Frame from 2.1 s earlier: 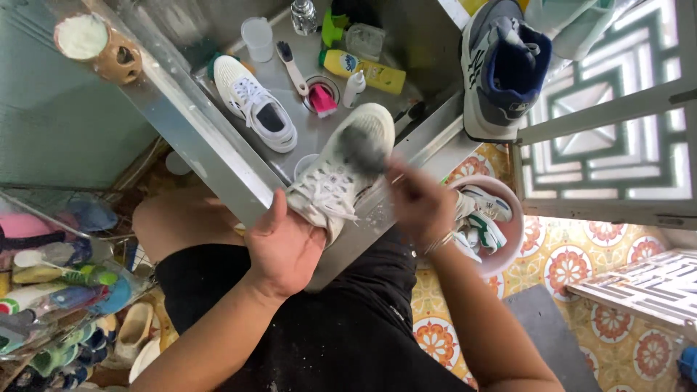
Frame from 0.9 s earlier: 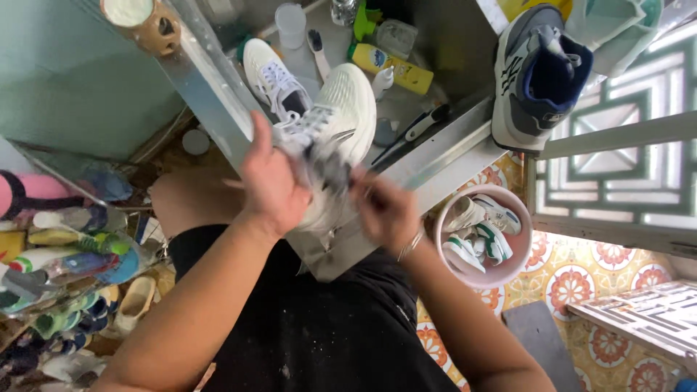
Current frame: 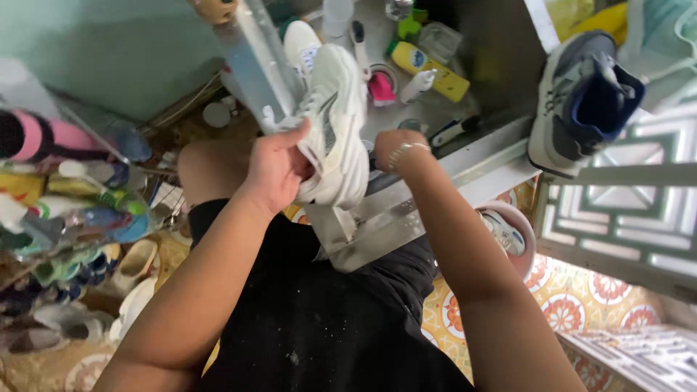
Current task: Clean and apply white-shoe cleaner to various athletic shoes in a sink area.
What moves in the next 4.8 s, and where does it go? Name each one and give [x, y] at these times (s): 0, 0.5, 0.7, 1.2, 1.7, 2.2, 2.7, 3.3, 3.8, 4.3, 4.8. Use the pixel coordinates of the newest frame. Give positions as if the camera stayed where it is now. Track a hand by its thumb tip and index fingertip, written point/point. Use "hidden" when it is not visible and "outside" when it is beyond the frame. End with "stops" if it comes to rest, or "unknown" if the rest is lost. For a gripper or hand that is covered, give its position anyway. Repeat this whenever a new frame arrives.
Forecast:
white Li-Ning sneaker: [334, 125] [332, 125] [341, 124] [361, 133] [366, 133] [357, 137] [360, 136] [363, 149] [401, 152] [409, 129] [402, 149]
black scrub brush: [371, 160] [395, 144] [430, 132] [401, 167] [373, 188] [403, 169] [387, 199] [375, 204] [458, 164] [393, 175] [435, 169]
left hand: [305, 123]/[324, 118] [347, 206]/[334, 160] [364, 202]/[349, 159] [381, 200]/[364, 152] [380, 208]/[373, 170] [377, 209]/[365, 163] [369, 212]/[359, 161] [376, 201]/[370, 178] [361, 172]/[393, 159] [335, 135]/[398, 128] [338, 152]/[406, 139]
right hand: [378, 161]/[383, 154] [412, 161]/[406, 143] [439, 178]/[441, 140] [410, 191]/[414, 175] [396, 209]/[397, 194] [409, 198]/[413, 183] [404, 220]/[406, 202] [398, 229]/[401, 213] [453, 197]/[464, 184] [415, 201]/[424, 187] [443, 194]/[450, 179]

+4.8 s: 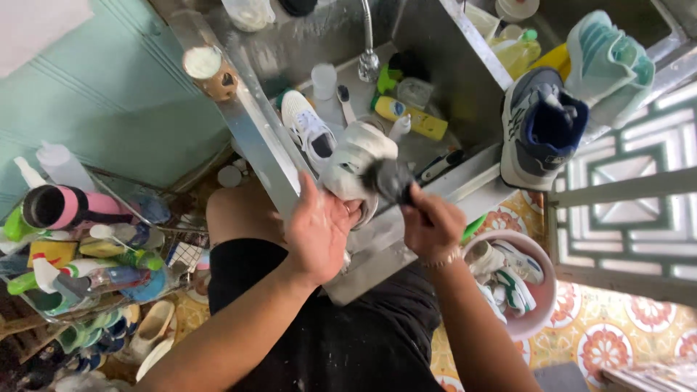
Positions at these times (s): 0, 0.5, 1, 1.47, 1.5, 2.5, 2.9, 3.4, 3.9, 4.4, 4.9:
white Li-Ning sneaker: [355, 163] [362, 162] [362, 161] [336, 156] [330, 152] [323, 121] [341, 128] [357, 131] [364, 130] [382, 143] [376, 141]
black scrub brush: [395, 183] [354, 204] hidden hidden hidden hidden [378, 161] [386, 163] [380, 184] [400, 189] [392, 197]
left hand: [301, 169]/[360, 156] [286, 170]/[360, 170] [377, 235]/[388, 207] [342, 205]/[332, 168] [330, 195]/[333, 168] [302, 127]/[337, 128] [317, 122]/[355, 129] [332, 126]/[373, 132] [339, 125]/[371, 134] [367, 141]/[370, 129] [374, 142]/[376, 139]
right hand: [407, 204]/[408, 190] [387, 219]/[386, 206] [422, 181]/[378, 180] [392, 179]/[366, 170] [389, 182]/[368, 177] [372, 195]/[370, 190] [419, 180]/[412, 160] [414, 188]/[410, 172] [393, 194]/[394, 187] [400, 178]/[402, 179] [401, 201]/[401, 201]

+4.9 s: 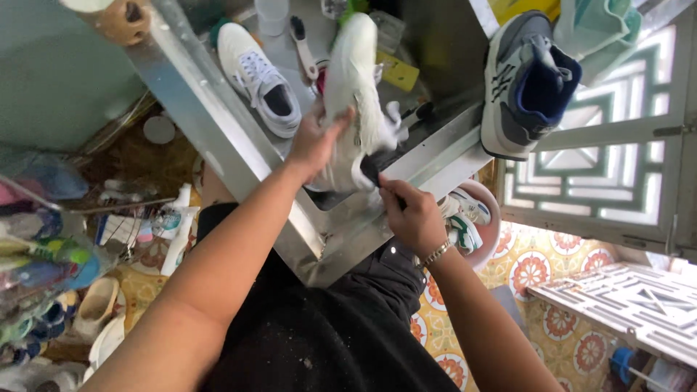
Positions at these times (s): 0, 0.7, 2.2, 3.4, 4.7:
white Li-Ning sneaker: [353, 107] [361, 121] [365, 111] [365, 116] [364, 124]
black scrub brush: [376, 174] [381, 170] [376, 178] [373, 179] [376, 197]
right hand: [386, 179]/[386, 179] [390, 181]/[387, 173] [389, 188]/[383, 182] [391, 200]/[387, 193] [394, 218]/[390, 208]

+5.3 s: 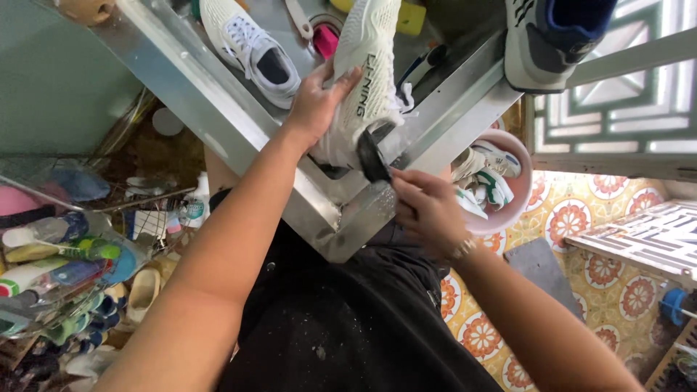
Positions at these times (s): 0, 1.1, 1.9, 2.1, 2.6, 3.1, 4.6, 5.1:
white Li-Ning sneaker: [364, 85] [324, 96] [320, 67] [316, 65] [346, 63] [355, 60] [253, 26] [259, 11]
black scrub brush: [374, 159] outside outside [416, 86] [373, 110] [387, 126] [399, 45] hidden
left hand: [357, 72]/[359, 60] [308, 55]/[340, 60] [300, 53]/[329, 49] [296, 52]/[339, 50] [325, 57]/[355, 61] [324, 63]/[352, 64] [270, 122]/[276, 111] unknown
right hand: [397, 184]/[388, 179] outside outside [479, 108]/[461, 101] [383, 112]/[387, 112] [387, 135]/[385, 125] [376, 73]/[373, 51] [334, 64]/[323, 51]

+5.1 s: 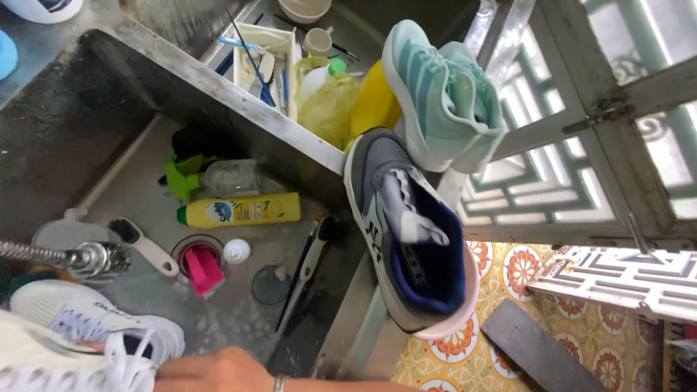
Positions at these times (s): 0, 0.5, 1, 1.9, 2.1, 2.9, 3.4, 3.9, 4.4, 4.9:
white Li-Ning sneaker: [89, 321] [87, 317] [85, 313] [46, 309] [74, 306] [75, 347] [237, 297] [246, 312] stops
black scrub brush: hidden hidden hidden outside outside outside [247, 341] [265, 358] stops
white squeeze bottle of shoe cleaner: [236, 252] [236, 252] [236, 252] hidden hidden [281, 205] [292, 207] [223, 278] [237, 271] [227, 268]
small white bottle cap: hidden hidden hidden hidden hidden [304, 198] [301, 172] [156, 296] [159, 289] [162, 282]
right hand: outside/[161, 389] [178, 385]/[165, 375] [201, 376]/[193, 368] [230, 235]/[241, 226] [241, 221]/[243, 214] [249, 219]/[278, 201] [269, 234]/[284, 199] [203, 334]/[205, 304] [206, 318]/[211, 295] [191, 306]/[197, 280]

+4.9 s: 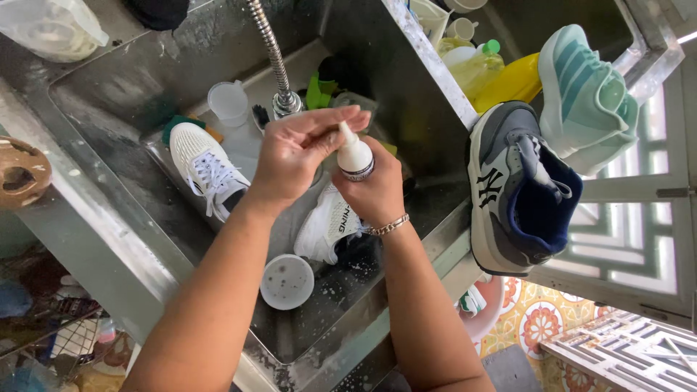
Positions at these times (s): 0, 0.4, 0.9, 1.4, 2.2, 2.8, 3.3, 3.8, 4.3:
white squeeze bottle of shoe cleaner: [355, 159] [369, 150] [682, 188] [575, 143] [566, 141] [573, 142] [639, 195] [367, 169] [365, 192]
small white bottle cap: [344, 127] [304, 95] [343, 106] [344, 112] [344, 118] [344, 120] [362, 119] [359, 125] [355, 144]
left hand: [346, 135]/[354, 106] [328, 108]/[315, 72] [353, 118]/[344, 80] [353, 123]/[347, 89] [353, 127]/[346, 93] [353, 130]/[347, 95] [364, 129]/[359, 88] [364, 136]/[359, 87] [357, 157]/[361, 117]
right hand: [336, 167]/[348, 148] [352, 163]/[371, 147] [620, 184]/[671, 185] [560, 159]/[582, 154] [571, 159]/[592, 155] [577, 167]/[598, 163] [563, 175]/[595, 181] [341, 178]/[360, 167] [346, 217]/[341, 191]

